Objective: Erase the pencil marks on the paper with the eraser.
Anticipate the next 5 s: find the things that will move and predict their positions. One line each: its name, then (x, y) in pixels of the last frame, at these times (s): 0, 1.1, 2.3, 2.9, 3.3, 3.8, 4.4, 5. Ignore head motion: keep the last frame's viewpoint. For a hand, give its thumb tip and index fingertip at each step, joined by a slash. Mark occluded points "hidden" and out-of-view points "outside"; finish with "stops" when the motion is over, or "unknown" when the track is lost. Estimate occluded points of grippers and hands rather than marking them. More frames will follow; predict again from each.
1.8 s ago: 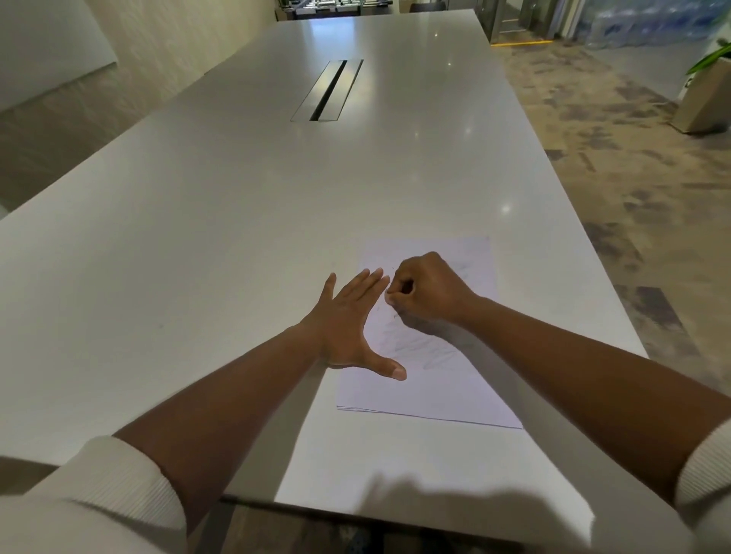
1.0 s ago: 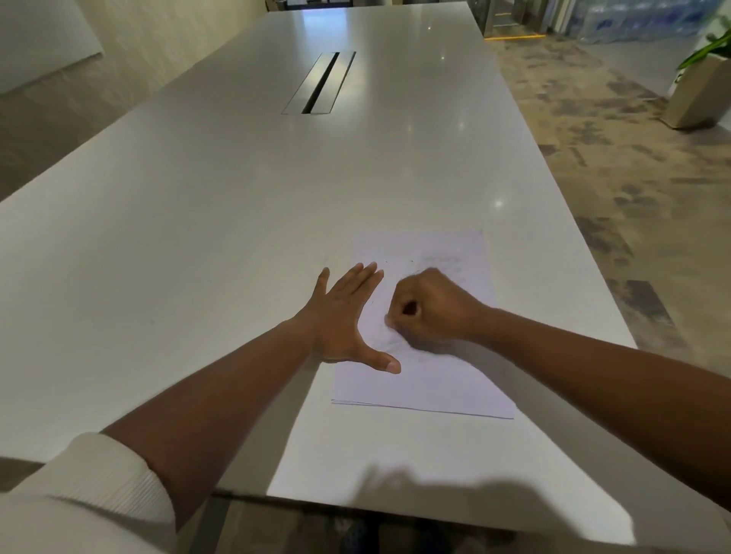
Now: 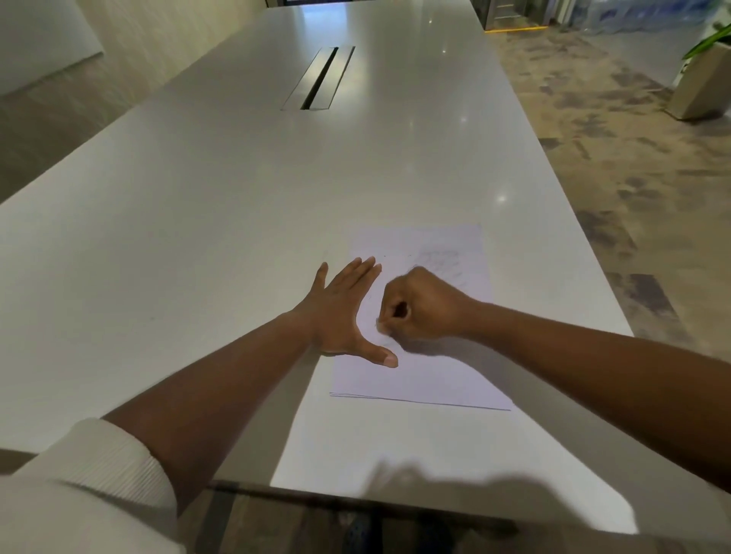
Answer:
small white eraser: (379, 324) (375, 295) (366, 323) (366, 353) (370, 356) (379, 351) (393, 307) (395, 335)
left hand: (395, 360)/(378, 263) (397, 359)/(378, 262) (390, 379)/(379, 275) stops
right hand: (386, 324)/(394, 328) (380, 294)/(387, 297) (374, 319)/(381, 327) (377, 355)/(382, 361) (380, 361)/(383, 366) (385, 354)/(392, 357) (394, 308)/(402, 312) (402, 332)/(408, 336)

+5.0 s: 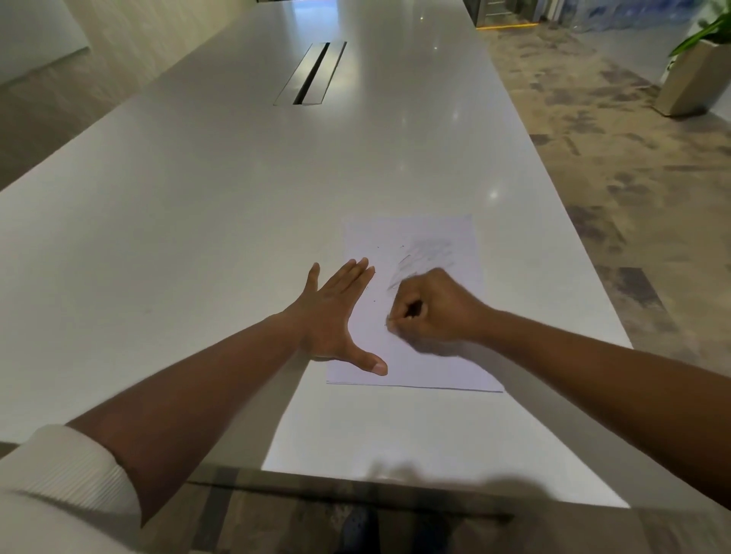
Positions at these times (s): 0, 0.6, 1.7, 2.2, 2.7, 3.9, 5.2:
small white eraser: (389, 323) (375, 333) (393, 312) (386, 336) (395, 342) (401, 289) (384, 289)
left hand: (387, 368)/(371, 265) (387, 367)/(369, 266) (409, 363)/(389, 261) stops
right hand: (397, 321)/(403, 324) (381, 331)/(388, 334) (397, 312)/(405, 317) (398, 336)/(400, 343) (402, 345)/(406, 348) (407, 290)/(412, 294) (389, 284)/(395, 292)

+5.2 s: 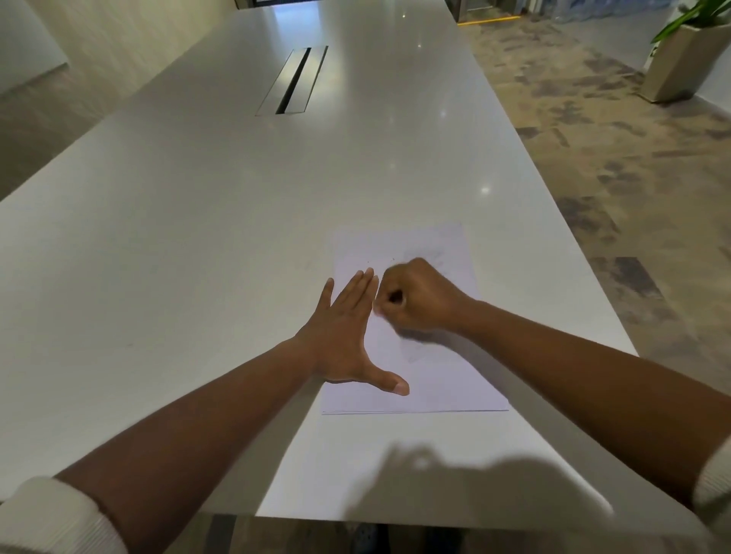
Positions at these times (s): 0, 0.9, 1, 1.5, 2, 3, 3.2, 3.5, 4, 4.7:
small white eraser: (377, 308) (382, 314) (389, 282) (386, 293) (402, 263) (393, 289) (398, 265) (394, 289) (402, 275) (398, 289)
left hand: (408, 388)/(376, 274) (409, 386)/(375, 275) (408, 387)/(374, 275) (408, 387)/(374, 275) (408, 382)/(375, 274) (418, 335)/(392, 248) stops
right hand: (382, 302)/(389, 310) (388, 314)/(394, 314) (392, 283)/(398, 285) (390, 294)/(397, 295) (408, 263)/(411, 263) (401, 287)/(403, 291) (404, 265)/(406, 270) (400, 287)/(403, 294) (411, 271)/(416, 281) (406, 288)/(410, 295)

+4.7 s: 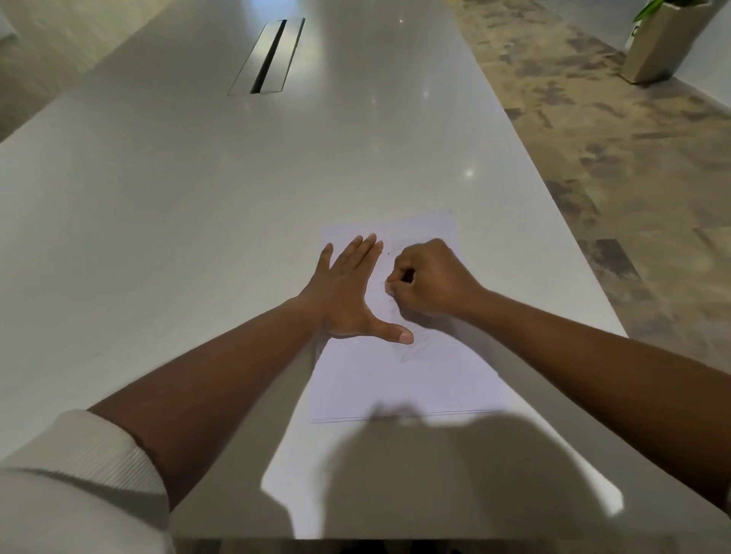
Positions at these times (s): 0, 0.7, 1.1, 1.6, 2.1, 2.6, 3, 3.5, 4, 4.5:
small white eraser: (388, 286) (384, 299) (394, 281) (393, 249) (391, 249) (397, 242) (396, 241) (378, 233) (379, 250) (406, 232)
left hand: (409, 335)/(379, 240) (410, 336)/(380, 241) (410, 335)/(379, 240) (411, 336)/(379, 240) (411, 336)/(376, 239) (414, 318)/(363, 234) (418, 297)/(367, 228) stops
right hand: (397, 285)/(401, 292) (391, 298)/(396, 305) (402, 280)/(408, 286) (398, 249)/(401, 253) (397, 248)/(400, 252) (404, 239)/(406, 243) (404, 242)/(401, 248) (382, 232)/(382, 235) (385, 249)/(387, 249) (413, 230)/(414, 229)

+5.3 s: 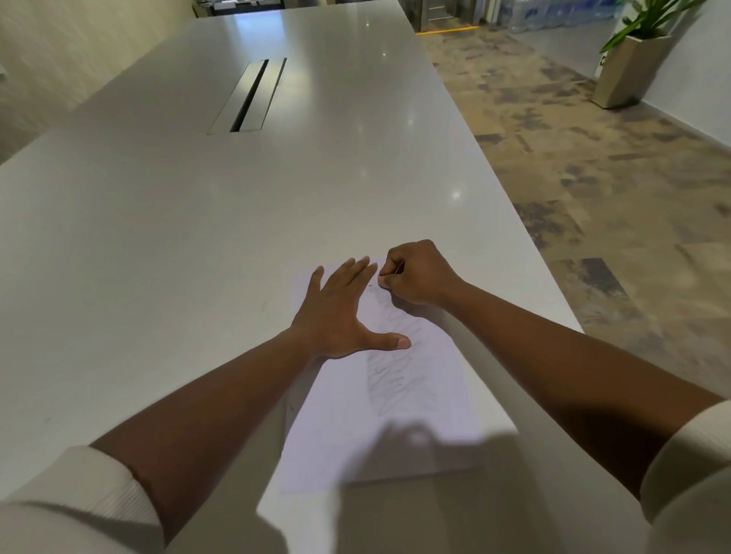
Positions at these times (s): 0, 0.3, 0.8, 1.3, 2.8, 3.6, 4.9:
small white eraser: (382, 280) (377, 298) (377, 282) (373, 275) (392, 277) (386, 320) (384, 301)
left hand: (406, 339)/(373, 260) (406, 340)/(373, 260) (408, 340)/(374, 260) (408, 342)/(375, 261) (405, 342)/(380, 264) (406, 343)/(382, 263) (402, 382)/(383, 278)
right hand: (387, 279)/(389, 283) (384, 298)/(387, 302) (383, 282)/(388, 287) (378, 274)/(384, 280) (398, 277)/(401, 282) (392, 320)/(395, 326) (389, 301)/(397, 304)

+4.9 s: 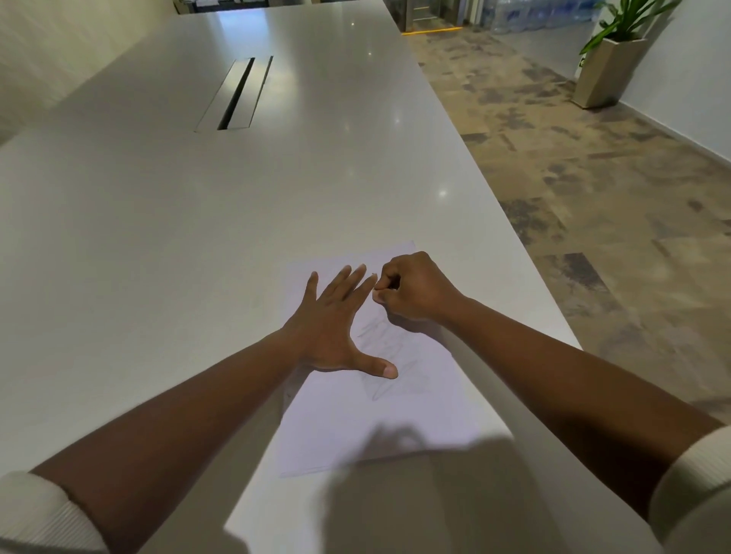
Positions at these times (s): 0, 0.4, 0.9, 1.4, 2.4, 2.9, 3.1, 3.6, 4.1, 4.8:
small white eraser: (376, 294) (362, 332) (353, 340) (355, 336) (375, 300) (381, 295) (369, 345) (383, 285) (388, 279) (381, 326)
left hand: (395, 370)/(374, 272) (393, 371)/(373, 274) (392, 375)/(373, 276) (393, 373)/(372, 274) (395, 370)/(372, 273) (394, 371)/(372, 273) (393, 372)/(371, 274) (393, 372)/(370, 272) (404, 340)/(378, 253) (404, 350)/(386, 258)
right hand: (380, 293)/(389, 296) (372, 330)/(377, 337) (366, 340)/(364, 350) (366, 334)/(367, 340) (381, 300)/(389, 306) (389, 292)/(394, 298) (379, 343)/(385, 351) (388, 283)/(391, 285) (393, 276)/(396, 277) (389, 325)/(392, 330)

